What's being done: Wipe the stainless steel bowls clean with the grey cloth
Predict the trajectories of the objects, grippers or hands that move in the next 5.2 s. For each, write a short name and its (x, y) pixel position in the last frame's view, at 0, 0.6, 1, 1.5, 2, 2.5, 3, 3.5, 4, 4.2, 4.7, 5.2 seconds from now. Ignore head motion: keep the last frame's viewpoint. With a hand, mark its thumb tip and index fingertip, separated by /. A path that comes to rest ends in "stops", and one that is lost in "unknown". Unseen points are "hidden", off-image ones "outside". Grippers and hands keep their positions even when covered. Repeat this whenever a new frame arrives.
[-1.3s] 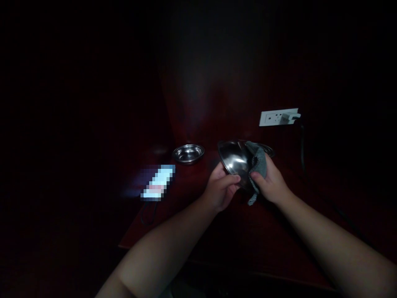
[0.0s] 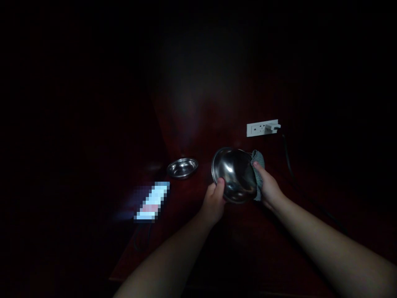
stainless steel bowl: (234, 175) (229, 177) (222, 179) (223, 181) (224, 178) (226, 176) (230, 176) (230, 177) (229, 176) (229, 175) stops
grey cloth: (258, 170) (251, 174) (245, 179) (242, 181) (236, 180) (239, 180) (241, 176) (241, 176) (242, 177) (243, 176) (248, 183) (245, 177)
left hand: (222, 177)/(232, 180) (249, 203)/(253, 189) (248, 201)/(252, 193) (248, 201)/(250, 188) (241, 190)/(233, 174) (247, 198)/(241, 178) (253, 204)/(246, 182) (252, 201)/(245, 181) (245, 194)/(237, 174) (245, 193)/(238, 173) (252, 204)/(248, 182) (248, 199)/(246, 185)
right hand: (253, 162)/(246, 164) (250, 167)/(241, 164) (243, 180)/(242, 162) (236, 189)/(237, 170) (239, 180)/(232, 168) (237, 184)/(232, 164) (239, 184)/(237, 160) (239, 184)/(238, 160) (241, 183)/(237, 160) (242, 183)/(238, 161) (249, 177)/(239, 162) (244, 182)/(240, 160)

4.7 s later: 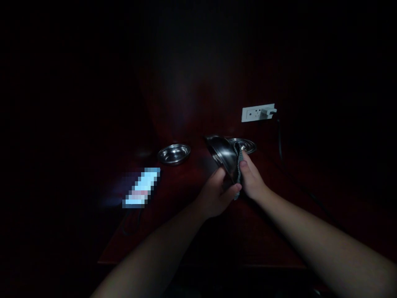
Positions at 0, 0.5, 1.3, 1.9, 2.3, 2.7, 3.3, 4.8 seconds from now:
stainless steel bowl: (223, 157) (222, 158) (220, 159) (214, 157) (216, 163) (220, 154) (223, 154) (222, 158)
grey cloth: (239, 168) (237, 162) (231, 162) (230, 162) (231, 165) (238, 162) (241, 158) (237, 161)
left hand: (243, 188)/(240, 167) (239, 183)/(238, 169) (236, 178)/(235, 163) (224, 168)/(221, 156) (209, 157)/(217, 153) (239, 179)/(239, 162) (236, 186)/(241, 167) (239, 184)/(237, 162)
right hand: (241, 162)/(231, 147) (236, 167)/(233, 144) (231, 168)/(229, 146) (230, 169)/(227, 148) (227, 173)/(228, 149) (234, 171)/(229, 148) (237, 162)/(234, 147) (235, 166)/(227, 149)

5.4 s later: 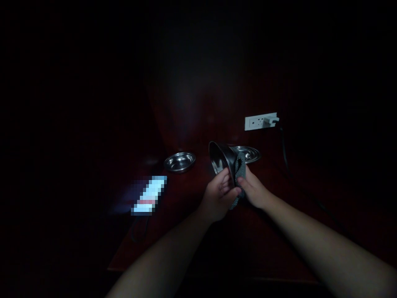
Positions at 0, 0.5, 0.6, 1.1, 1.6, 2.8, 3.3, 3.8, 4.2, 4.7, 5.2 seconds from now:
stainless steel bowl: (224, 166) (223, 167) (223, 167) (223, 166) (224, 166) (232, 163) (228, 166) (231, 166) (231, 168) (225, 168) (224, 169)
grey cloth: (240, 171) (241, 171) (241, 171) (242, 171) (243, 170) (247, 163) (243, 168) (246, 167) (248, 165) (243, 167) (242, 167)
left hand: (243, 191)/(239, 169) (245, 194)/(241, 168) (246, 195)/(242, 168) (242, 194)/(238, 169) (246, 197)/(238, 170) (245, 192)/(246, 174) (246, 196)/(245, 175) (248, 199)/(246, 175) (247, 198)/(248, 179) (246, 198)/(245, 175) (246, 198)/(245, 175)
right hand: (238, 177)/(230, 159) (238, 175)/(229, 161) (239, 175)/(229, 161) (239, 177)/(230, 162) (238, 176)/(231, 162) (243, 168)/(235, 162) (237, 175)/(233, 160) unknown

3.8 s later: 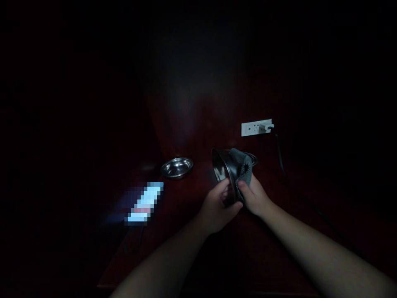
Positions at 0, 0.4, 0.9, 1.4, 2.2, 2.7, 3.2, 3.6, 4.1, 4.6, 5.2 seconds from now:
stainless steel bowl: (228, 173) (228, 175) (222, 175) (221, 175) (220, 176) (217, 174) (218, 175) (218, 171) (216, 175) (215, 174) (218, 175)
grey cloth: (243, 173) (245, 172) (240, 173) (239, 174) (236, 178) (235, 180) (237, 179) (237, 178) stops
left hand: (245, 206)/(243, 182) (244, 206)/(245, 186) (244, 206)/(242, 181) (244, 206)/(242, 181) (240, 198)/(236, 180) (243, 199)/(237, 177) (241, 200)/(238, 176) (236, 195)/(230, 174) (241, 200)/(234, 172) (235, 198)/(233, 172) (241, 202)/(236, 175)

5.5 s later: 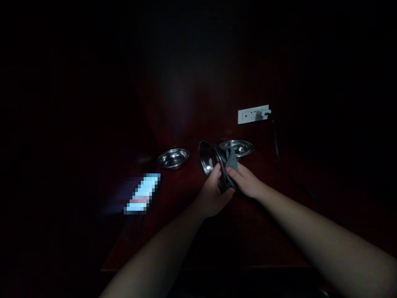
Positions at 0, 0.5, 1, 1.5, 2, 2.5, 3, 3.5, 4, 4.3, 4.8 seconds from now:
grey cloth: (231, 163) (229, 165) (228, 167) (224, 170) stops
left hand: (238, 191)/(233, 162) (236, 191)/(231, 161) (234, 185)/(227, 160) (226, 175)/(222, 162) (227, 175)/(221, 160) (226, 174)/(222, 160) (224, 174)/(221, 161) (218, 169)/(216, 157) (220, 170)/(216, 157) (216, 168)/(214, 157) (220, 171)/(218, 159)
right hand: (227, 168)/(221, 166) (225, 172)/(219, 161) (222, 178)/(217, 158) (218, 185)/(215, 158) (228, 172)/(220, 154) (223, 175)/(217, 156) (219, 182)/(216, 157) (220, 185)/(219, 154) (225, 180)/(220, 155) (227, 181)/(219, 155) (219, 189)/(218, 156)

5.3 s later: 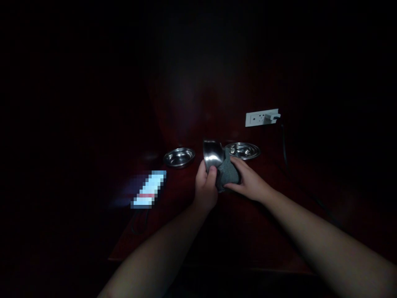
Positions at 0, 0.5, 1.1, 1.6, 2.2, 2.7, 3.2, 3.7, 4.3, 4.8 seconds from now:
stainless steel bowl: (215, 161) (221, 161) (225, 157) (219, 161) (220, 159) (217, 158) (217, 160) (216, 164) (225, 161) (229, 157)
grey cloth: (228, 171) (237, 167) (248, 160) (241, 174) (245, 190) stops
wide-rimmed stainless steel bowl: (243, 151) (243, 151) (243, 151) (243, 151) (243, 151) (243, 151) (243, 150) (244, 149) (248, 146) (248, 140)
left hand: (215, 166)/(218, 159) (218, 168)/(223, 164) (221, 170)/(224, 161) (223, 172)/(227, 165) (223, 174)/(228, 169) (219, 173)/(225, 168) (218, 172)/(222, 168) (217, 174)/(221, 170) (226, 175)/(229, 172) (232, 169)/(234, 168)
right hand: (225, 186)/(226, 156) (239, 175)/(229, 156) (249, 167)/(243, 162) (249, 180)/(244, 176) (251, 164)/(248, 165) (251, 163)/(254, 151) (243, 160)/(245, 155) (248, 156)/(248, 153) (254, 150)/(252, 151) (253, 149)/(251, 148)

